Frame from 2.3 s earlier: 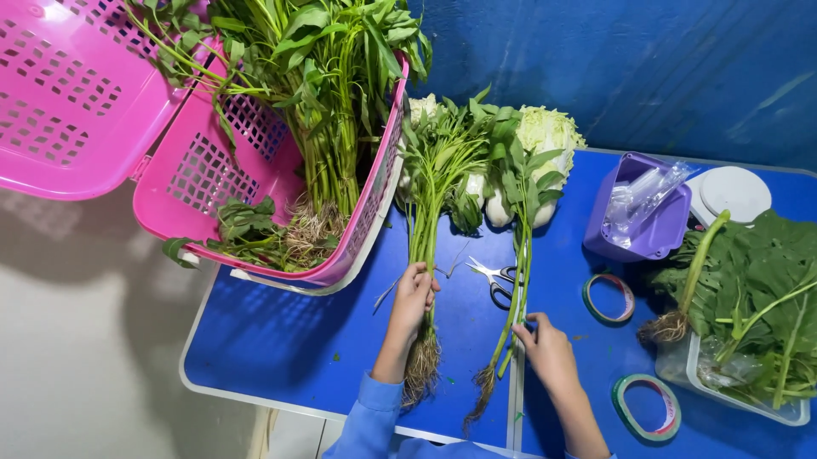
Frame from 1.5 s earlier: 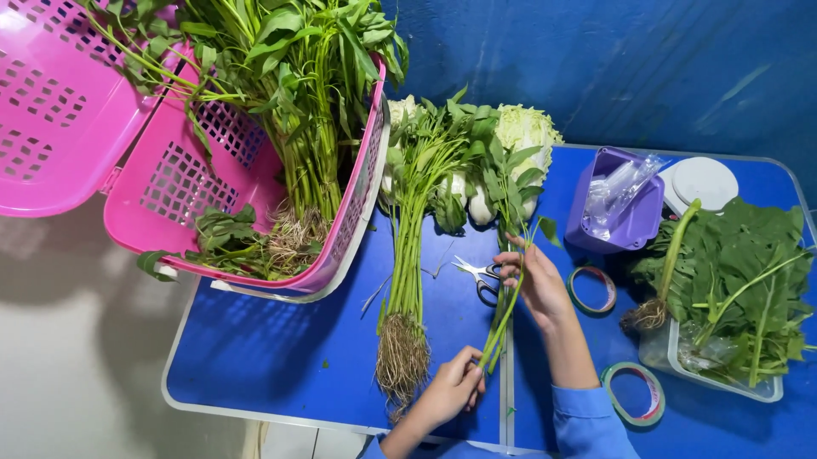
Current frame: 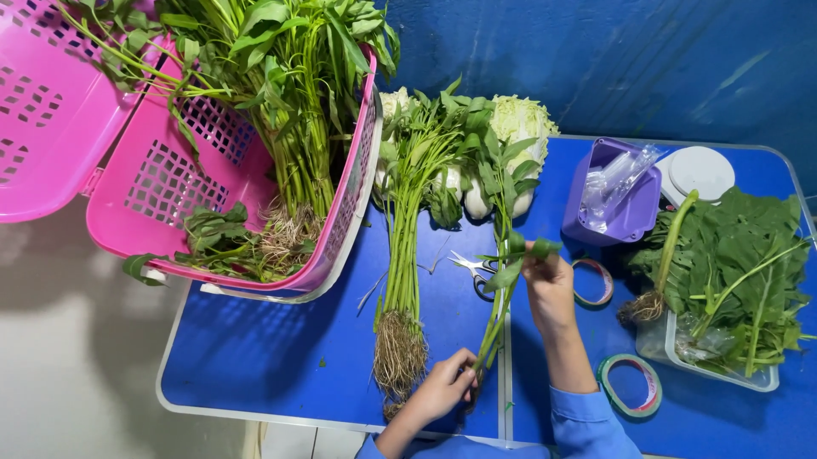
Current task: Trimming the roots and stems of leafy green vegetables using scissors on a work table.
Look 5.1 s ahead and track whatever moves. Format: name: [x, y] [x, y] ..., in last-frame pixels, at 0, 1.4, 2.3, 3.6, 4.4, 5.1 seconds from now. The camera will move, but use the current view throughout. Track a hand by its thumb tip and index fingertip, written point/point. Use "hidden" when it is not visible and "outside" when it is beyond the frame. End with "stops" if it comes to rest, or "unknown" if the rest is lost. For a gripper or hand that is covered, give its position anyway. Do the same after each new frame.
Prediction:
water spinach stalk with dark roots: [503, 296] [508, 287] [512, 291] [508, 281] stops
left hand: [473, 371]/[477, 372] [495, 350]/[497, 327] [451, 342]/[448, 333] [439, 315]/[432, 300] [391, 271]/[386, 271] [407, 271]/[401, 273]
right hand: [522, 264]/[527, 245] [500, 280]/[506, 283] [516, 258]/[511, 252] [506, 278]/[514, 256] [517, 304]/[521, 284] [516, 317]/[517, 298]

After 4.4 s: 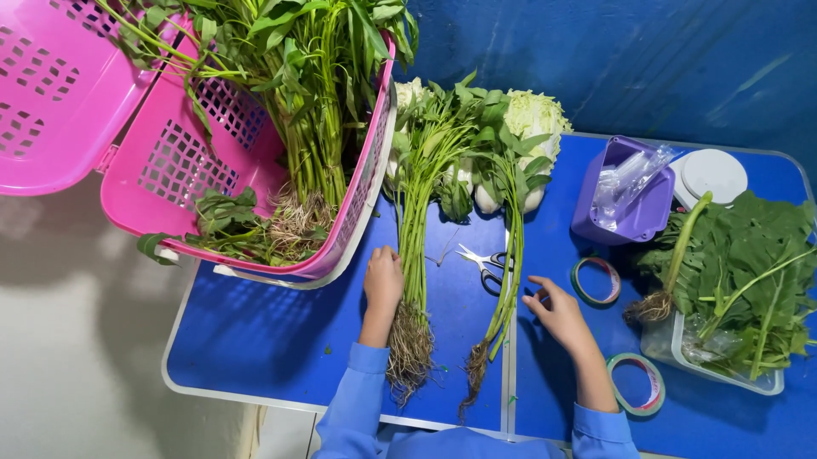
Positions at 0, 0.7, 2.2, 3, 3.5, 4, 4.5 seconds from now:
slender water spinach stalk: hidden hidden [445, 237] [481, 252] [494, 243] [454, 244] [462, 238]
long curved water spinach stalk: hidden hidden hidden hidden [431, 277] [421, 256] [421, 239]
left hand: [399, 262]/[393, 261] [415, 262]/[408, 264] [440, 267]/[442, 251] [449, 345]/[480, 316] [425, 288]/[427, 265] [475, 317]/[465, 272] [427, 290]/[435, 288]
right hand: [523, 298]/[528, 279] [522, 311]/[524, 293] [497, 315]/[488, 298] [482, 270]/[467, 262] [453, 290]/[435, 280] [454, 287]/[450, 265] [463, 262]/[462, 254]

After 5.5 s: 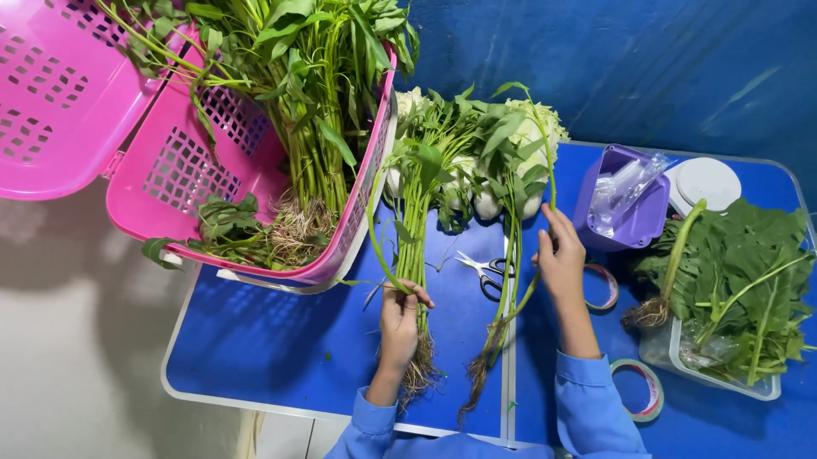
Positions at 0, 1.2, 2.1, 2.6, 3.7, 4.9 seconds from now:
long curved water spinach stalk: [377, 245] [476, 250] [600, 263] [543, 264] [497, 274] [494, 271]
narrow yellow-green leaf: hidden hidden hidden hidden [604, 211] [564, 276]
left hand: [411, 291]/[416, 289] [422, 311]/[428, 303] [428, 302]/[433, 283] [510, 297]/[509, 277] [498, 286]/[496, 282] [491, 285]/[494, 281]
right hand: [545, 232]/[544, 205] [454, 307]/[449, 284] [558, 290]/[551, 254] [515, 305]/[512, 264] [518, 306]/[516, 307] [728, 304]/[734, 302]

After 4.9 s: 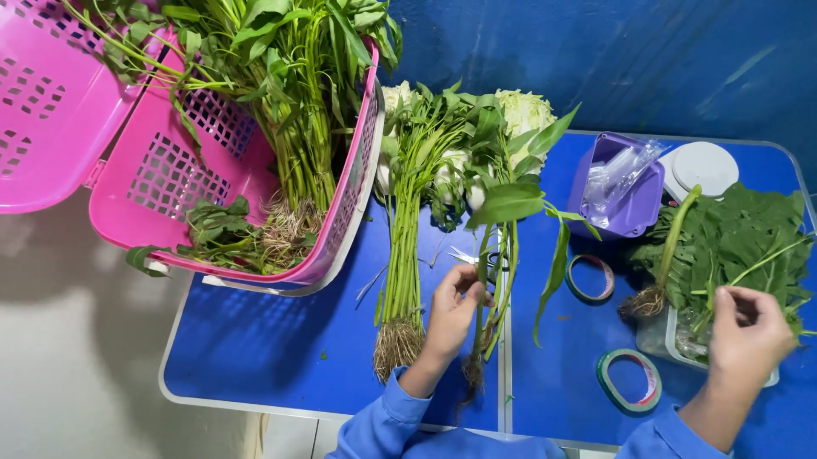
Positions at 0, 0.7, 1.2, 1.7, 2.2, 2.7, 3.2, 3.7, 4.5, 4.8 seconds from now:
long curved water spinach stalk: [484, 268] [486, 271] [485, 274] [492, 289] [497, 294] [496, 292] [493, 289] [490, 285] [482, 294] [498, 296]
narrow yellow-green leaf: [555, 270] [536, 268] [497, 278] [561, 289] [540, 272] [522, 257] [566, 297] [581, 292] [745, 319] [745, 319]
left hand: [482, 282]/[485, 277] [485, 286]/[489, 284] [493, 288]/[497, 281] [498, 292]/[495, 304] [504, 297]/[509, 310] [497, 299]/[505, 306] [494, 295]/[511, 294] [489, 294]/[506, 302] [458, 279]/[505, 310] [473, 284]/[505, 302]
right hand: [725, 292]/[731, 289] [765, 300]/[752, 318] [731, 298]/[725, 307] [534, 307]/[520, 289] [519, 296]/[524, 270] [508, 290]/[509, 287] [514, 290]/[513, 288] [534, 286]/[529, 291] [753, 337]/[783, 350] [699, 302]/[700, 302]

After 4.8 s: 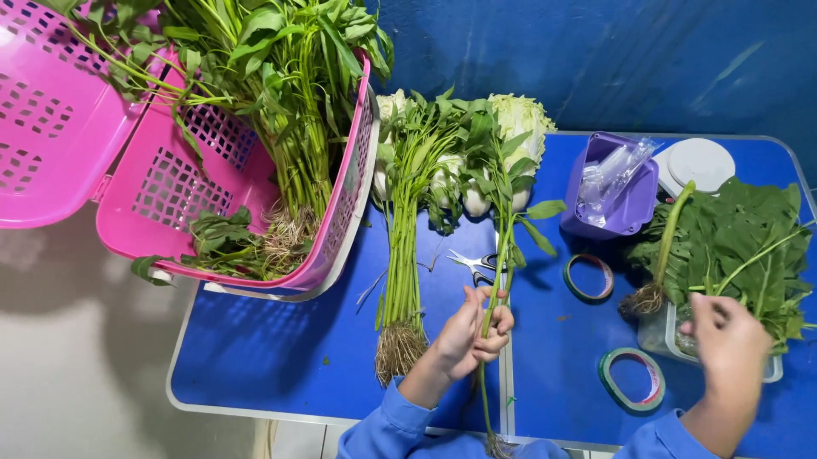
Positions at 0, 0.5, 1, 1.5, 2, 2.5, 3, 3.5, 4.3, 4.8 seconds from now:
long curved water spinach stalk: [493, 296] [513, 293] [514, 295] [538, 273] [497, 276] [499, 277] [493, 273] stops
branching water spinach stalk: hidden hidden hidden hidden hidden hidden hidden hidden [408, 225] [429, 223]
left hand: [469, 284]/[500, 301] [505, 313]/[506, 320] [503, 328]/[502, 332] [493, 343]/[497, 345] [491, 345]/[493, 319] [490, 327]/[494, 318] [416, 271]/[402, 267] [404, 261]/[400, 261] [403, 256]/[405, 244] [413, 263]/[420, 250]
right hand: [696, 298]/[698, 298] [522, 288]/[495, 274] [530, 236]/[520, 228] [579, 168]/[588, 131] [515, 237]/[524, 220] [495, 296]/[501, 285] [494, 299]/[497, 292] [499, 307]/[499, 300] [492, 308]/[488, 302] [491, 310]/[486, 303]

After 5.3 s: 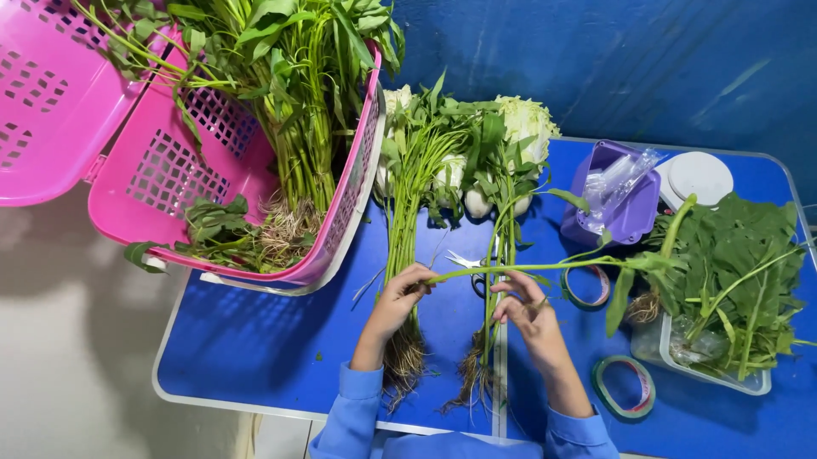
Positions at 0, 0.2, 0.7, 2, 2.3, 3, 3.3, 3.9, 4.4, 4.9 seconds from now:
black-handled scissors: [475, 265] [475, 265] [475, 265] [475, 265] [475, 265] [475, 265] [475, 265] [470, 262] [502, 276] [489, 283]
branching water spinach stalk: [517, 268] [524, 274] [541, 285] [525, 272] [532, 276] [507, 242] [508, 245] [502, 241] stops
left hand: [429, 286]/[442, 278] [433, 290]/[448, 283] [474, 299]/[478, 291] [473, 291]/[481, 287] [474, 294]/[482, 290] [446, 273]/[451, 279] [443, 275]/[448, 278] stops
right hand: [506, 303]/[505, 272] [542, 288]/[530, 262] [531, 303]/[527, 268] [482, 296]/[479, 296] [481, 302]/[480, 301] [474, 281]/[473, 276] [477, 284]/[470, 273] [478, 275]/[474, 250] [500, 297]/[505, 279] [495, 303]/[492, 277]

